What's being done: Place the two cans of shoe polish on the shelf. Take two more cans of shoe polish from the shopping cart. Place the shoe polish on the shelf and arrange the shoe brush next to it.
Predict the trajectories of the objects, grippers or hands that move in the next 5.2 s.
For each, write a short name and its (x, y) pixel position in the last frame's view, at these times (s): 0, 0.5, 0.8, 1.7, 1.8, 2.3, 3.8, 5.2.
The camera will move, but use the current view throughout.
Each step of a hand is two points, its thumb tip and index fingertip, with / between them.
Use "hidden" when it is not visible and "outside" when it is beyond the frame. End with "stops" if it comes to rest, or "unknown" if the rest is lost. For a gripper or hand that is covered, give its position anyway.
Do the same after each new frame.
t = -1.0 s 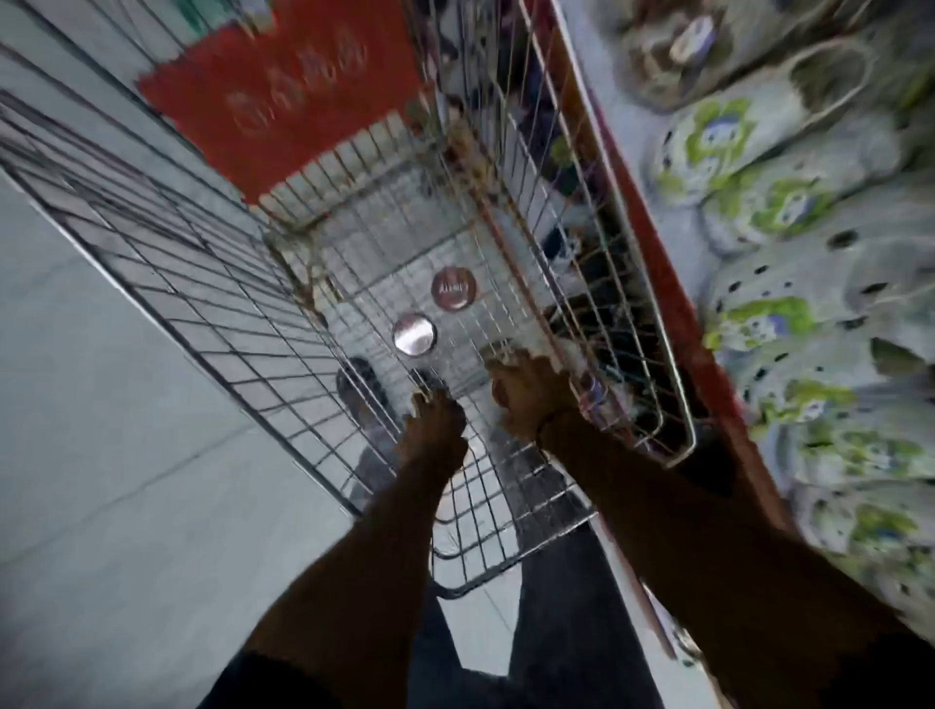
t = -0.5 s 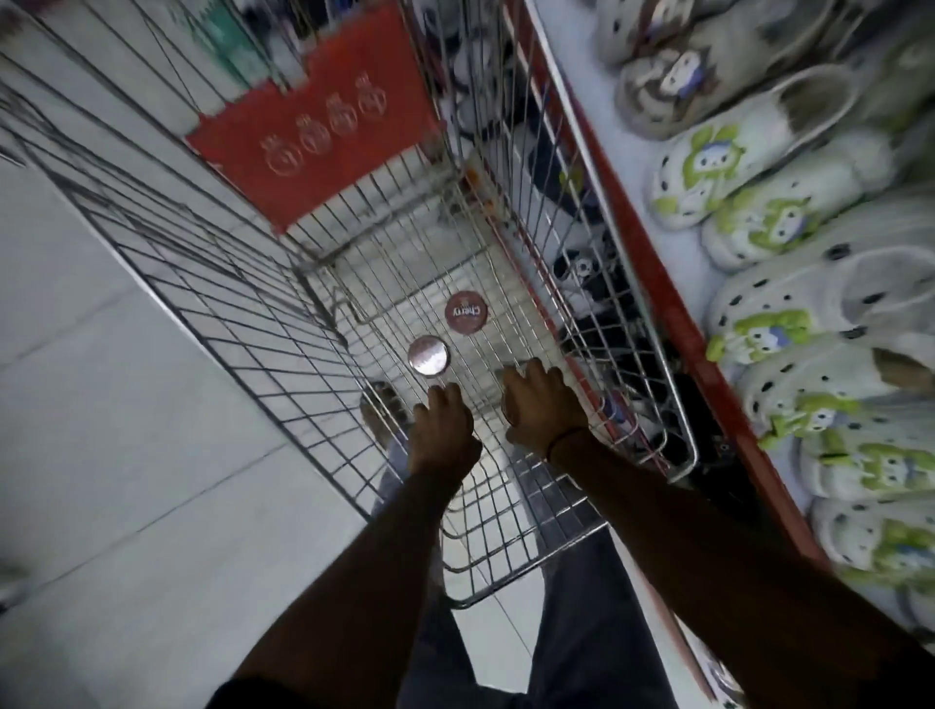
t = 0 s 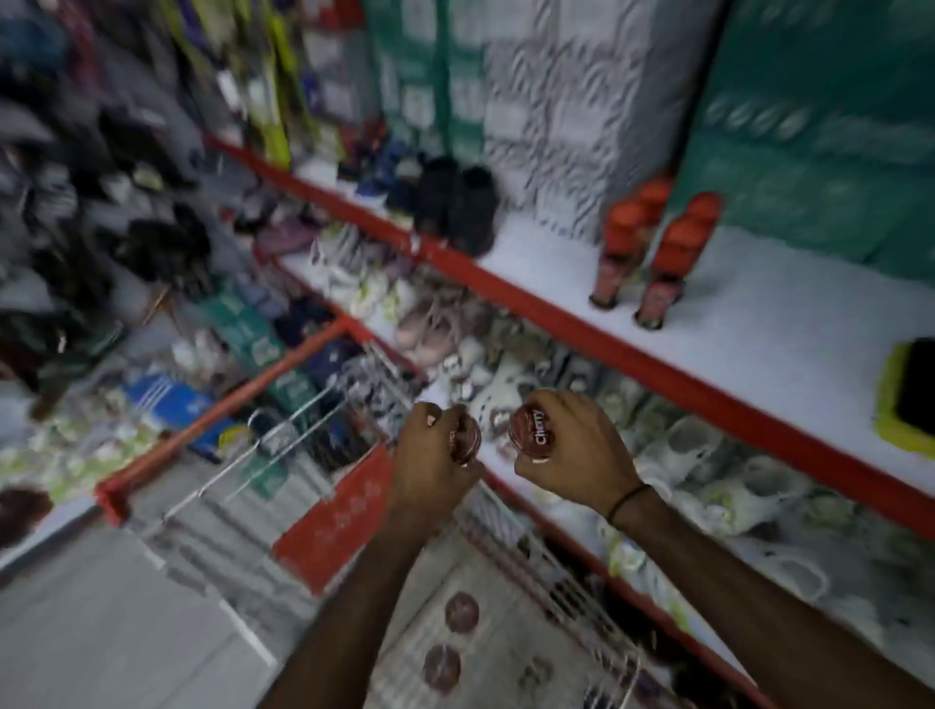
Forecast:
round dark red shoe polish tin: (462, 436) (725, 331) (772, 322) (782, 308) stops
round dark red shoe polish tin: (532, 430) (812, 340) (805, 348) (830, 329) hidden hidden (840, 333) (840, 333)
round dark red shoe polish tin: (441, 668) (441, 668) (441, 668) (441, 668) (441, 668) (441, 668) (454, 409) (769, 343)
round dark red shoe polish tin: (462, 613) (462, 613) (462, 613) (462, 613) (462, 613) (462, 613) (513, 400) (846, 364)
left hand: (477, 466)/(463, 412) (734, 362)/(735, 323) (783, 334)/(801, 324) (785, 315)/(793, 270) (763, 311)/(768, 279) (445, 490)/(444, 475) (467, 440)/(440, 402) (762, 325)/(791, 296)
right hand: (519, 457)/(528, 407) (816, 357)/(859, 328) (820, 346)/(853, 343) (823, 328)/(862, 272) (805, 316)/(838, 268) (497, 461)/(484, 450) (501, 429)/(500, 378) (858, 355)/(848, 316)

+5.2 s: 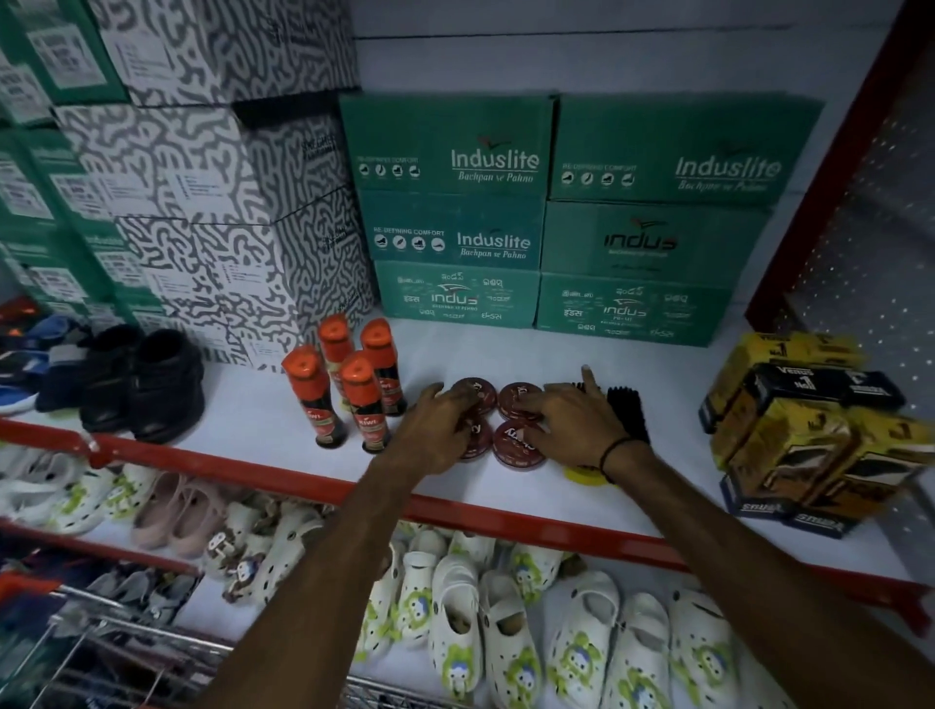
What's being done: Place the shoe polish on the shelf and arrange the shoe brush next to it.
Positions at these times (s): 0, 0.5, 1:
left hand: (459, 425)/(474, 390) (457, 432)/(477, 401) (542, 434)/(542, 381)
right hand: (526, 429)/(512, 397) (523, 434)/(514, 404) (584, 442)/(592, 378)

